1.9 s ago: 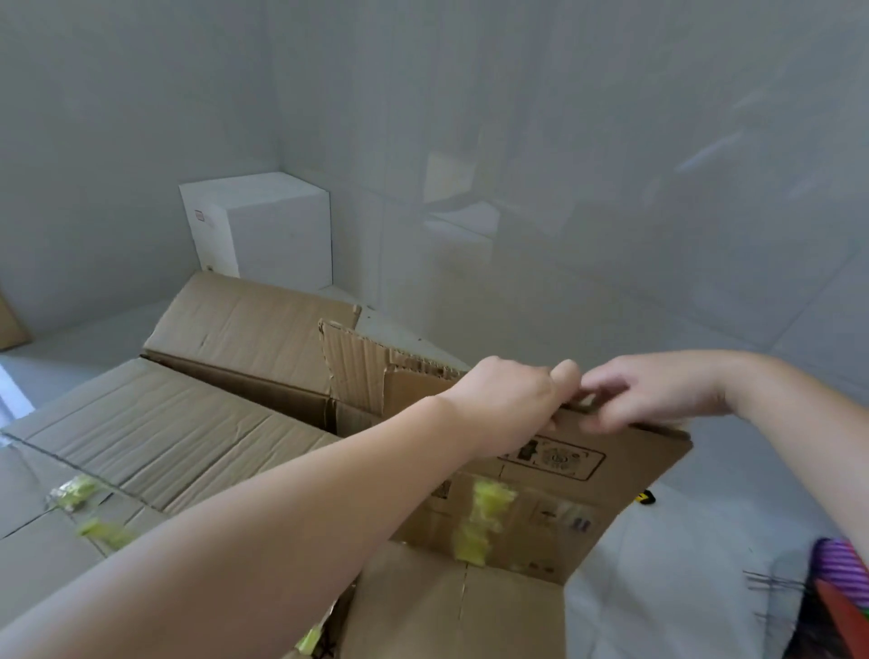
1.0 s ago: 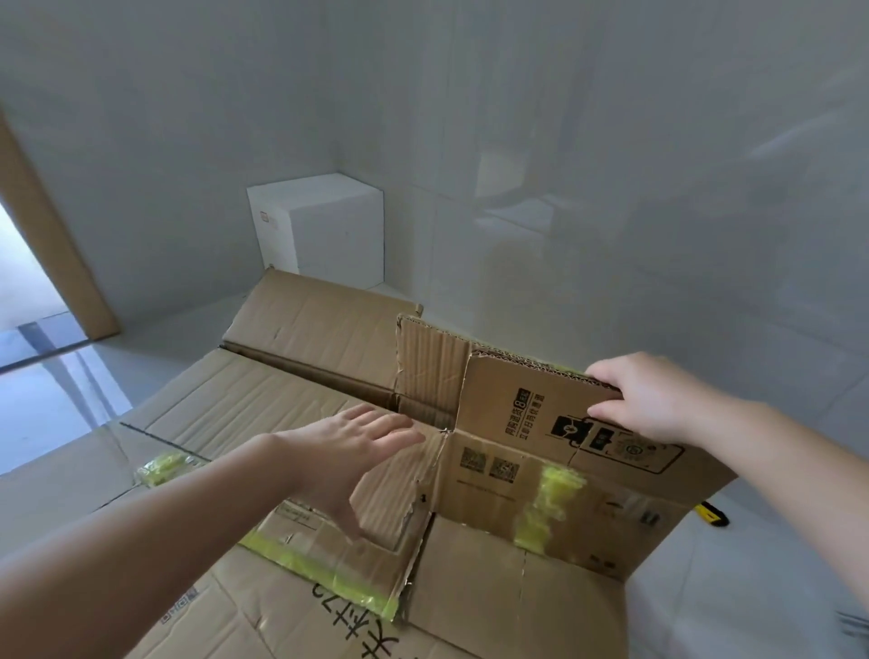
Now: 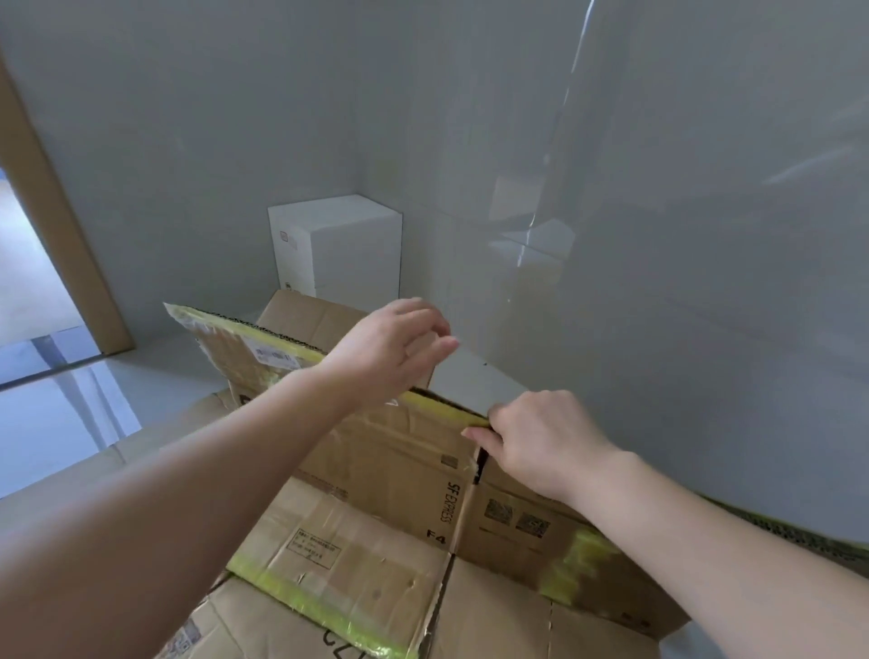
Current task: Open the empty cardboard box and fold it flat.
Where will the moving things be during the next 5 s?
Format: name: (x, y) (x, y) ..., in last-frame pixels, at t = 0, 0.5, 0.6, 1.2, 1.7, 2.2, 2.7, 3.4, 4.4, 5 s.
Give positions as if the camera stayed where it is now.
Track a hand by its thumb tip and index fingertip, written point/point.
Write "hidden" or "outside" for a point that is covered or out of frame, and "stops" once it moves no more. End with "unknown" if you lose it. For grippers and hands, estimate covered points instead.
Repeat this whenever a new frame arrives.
SF Express cardboard box: (455, 516) (457, 508) (456, 511) (466, 500) (467, 319) (323, 470) (300, 559) (309, 586) (313, 581) (331, 572)
left hand: (459, 346)/(446, 341) (456, 339)/(432, 344) (463, 327)/(434, 345) (433, 364)/(456, 356) (407, 278)/(456, 275) (170, 419)/(206, 415) (83, 597)/(157, 565) (138, 641)/(173, 624) (260, 603)/(259, 541) (328, 520)/(331, 477)
right hand: (458, 420)/(504, 438) (457, 438)/(505, 456) (461, 428)/(506, 448) (564, 433)/(546, 403) (570, 388)/(564, 387) (268, 550)/(255, 555) outside outside (385, 576)/(400, 523) (390, 497)/(418, 463)

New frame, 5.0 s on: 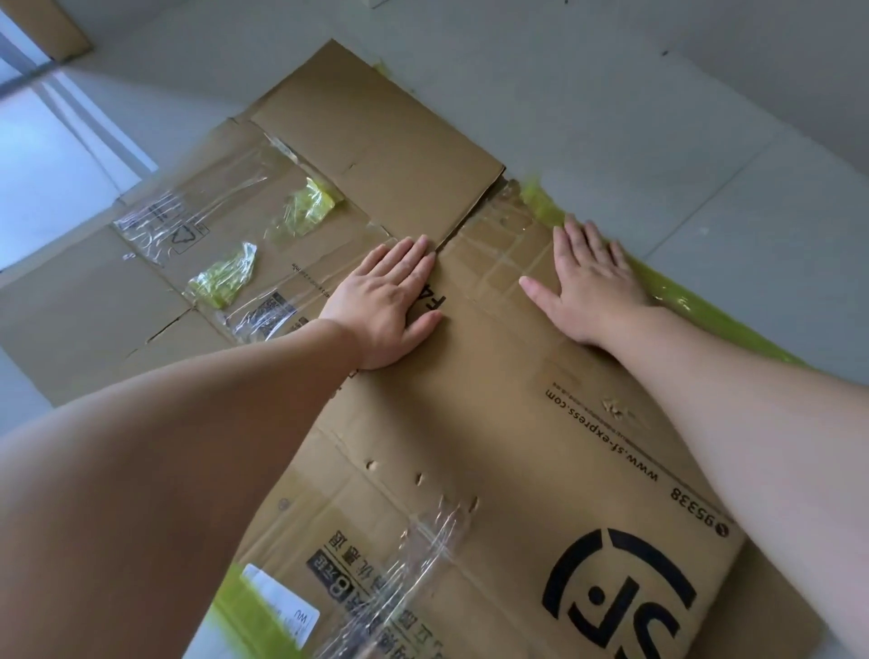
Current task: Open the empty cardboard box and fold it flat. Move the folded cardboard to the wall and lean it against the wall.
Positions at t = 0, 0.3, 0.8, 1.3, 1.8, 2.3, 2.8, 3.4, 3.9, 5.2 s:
SF Express cardboard box: (448, 367) (416, 386) (458, 392) (447, 434) (414, 442) (413, 438) (447, 434) (497, 409) (716, 167) hidden
flattened cardboard box marked Z2: (760, 611) (760, 611) (760, 611) (760, 611) (760, 611) (760, 611) (814, 619) outside (609, 255) hidden
left hand: (439, 307)/(433, 247) (435, 307)/(428, 245) (438, 309)/(413, 250) (235, 572)/(241, 482) (142, 549)/(208, 500) (171, 537)/(247, 484) (220, 549)/(286, 489) (312, 464)/(375, 441) (436, 132)/outside unknown
right hand: (524, 276)/(560, 225) (498, 256)/(539, 204) (398, 599)/(446, 502) outside/(436, 572) outside/(345, 656) outside/(364, 640) outside/(425, 597) (624, 638)/(596, 566) outside unknown

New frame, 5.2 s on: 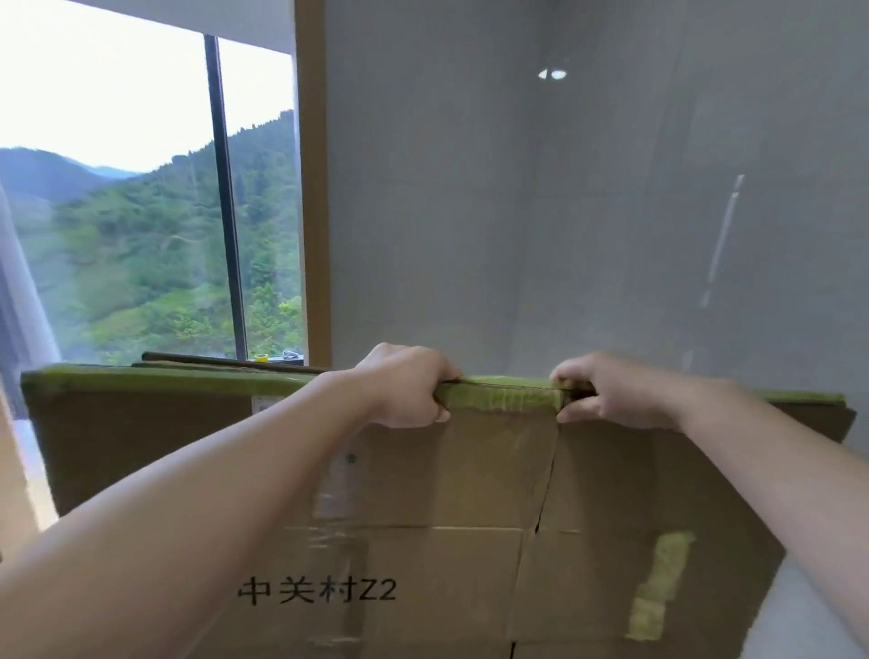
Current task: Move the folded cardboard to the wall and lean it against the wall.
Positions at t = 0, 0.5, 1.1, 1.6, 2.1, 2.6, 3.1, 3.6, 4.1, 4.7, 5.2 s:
SF Express cardboard box: (231, 361) (139, 411) outside hidden hidden hidden hidden outside outside outside outside
flattened cardboard box marked Z2: (462, 530) (386, 478) (209, 590) outside outside outside outside outside outside outside outside
left hand: (447, 408)/(459, 390) (343, 405)/(343, 385) (41, 573)/(41, 523) outside outside outside outside outside outside outside outside
right hand: (554, 420)/(554, 404) (426, 397)/(413, 375) (174, 489)/(176, 461) outside outside outside outside outside outside outside outside

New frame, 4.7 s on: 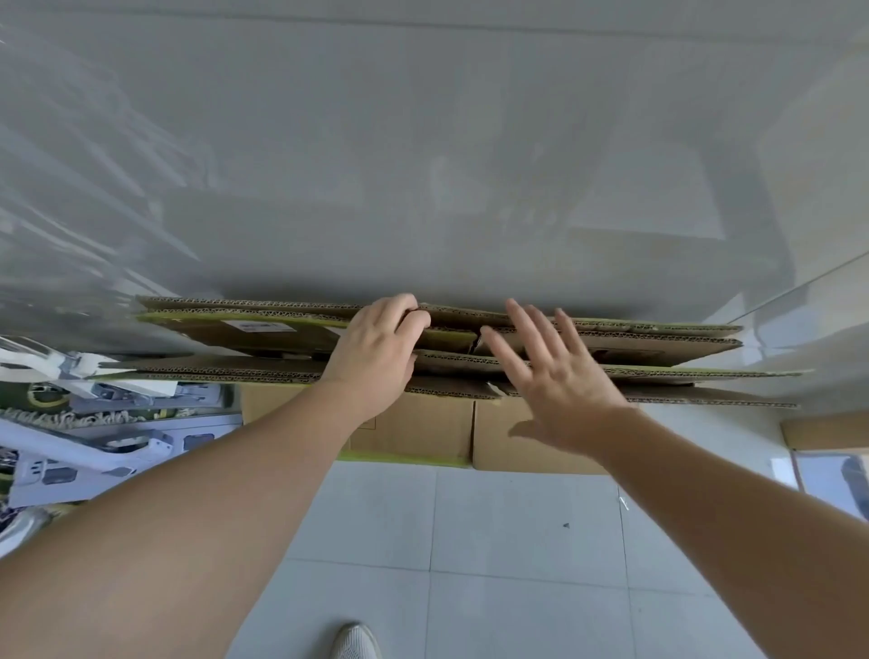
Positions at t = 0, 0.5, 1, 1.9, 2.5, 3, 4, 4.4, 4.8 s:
SF Express cardboard box: (455, 330) (444, 324) (448, 309) (450, 309) (471, 316) (458, 301) (466, 335) (470, 300) (461, 344)
flattened cardboard box marked Z2: (455, 419) (445, 406) (448, 402) (449, 434) (443, 400) (441, 385) (457, 398) (456, 412) (456, 417)
left hand: (403, 353)/(415, 324) (374, 353)/(377, 314) (379, 353)/(380, 327) (390, 366)/(396, 363) (377, 315)/(374, 313) (369, 314)/(363, 303) (396, 340)/(413, 311) (386, 315)/(409, 277) (388, 355)/(411, 329)
right hand: (511, 428)/(505, 320) (550, 362)/(539, 321) (563, 358)/(549, 351) (513, 379)/(501, 352) (547, 347)/(560, 346) (548, 319)/(550, 305) (564, 352)/(557, 341) (573, 324)/(563, 307) (560, 364)/(542, 345)

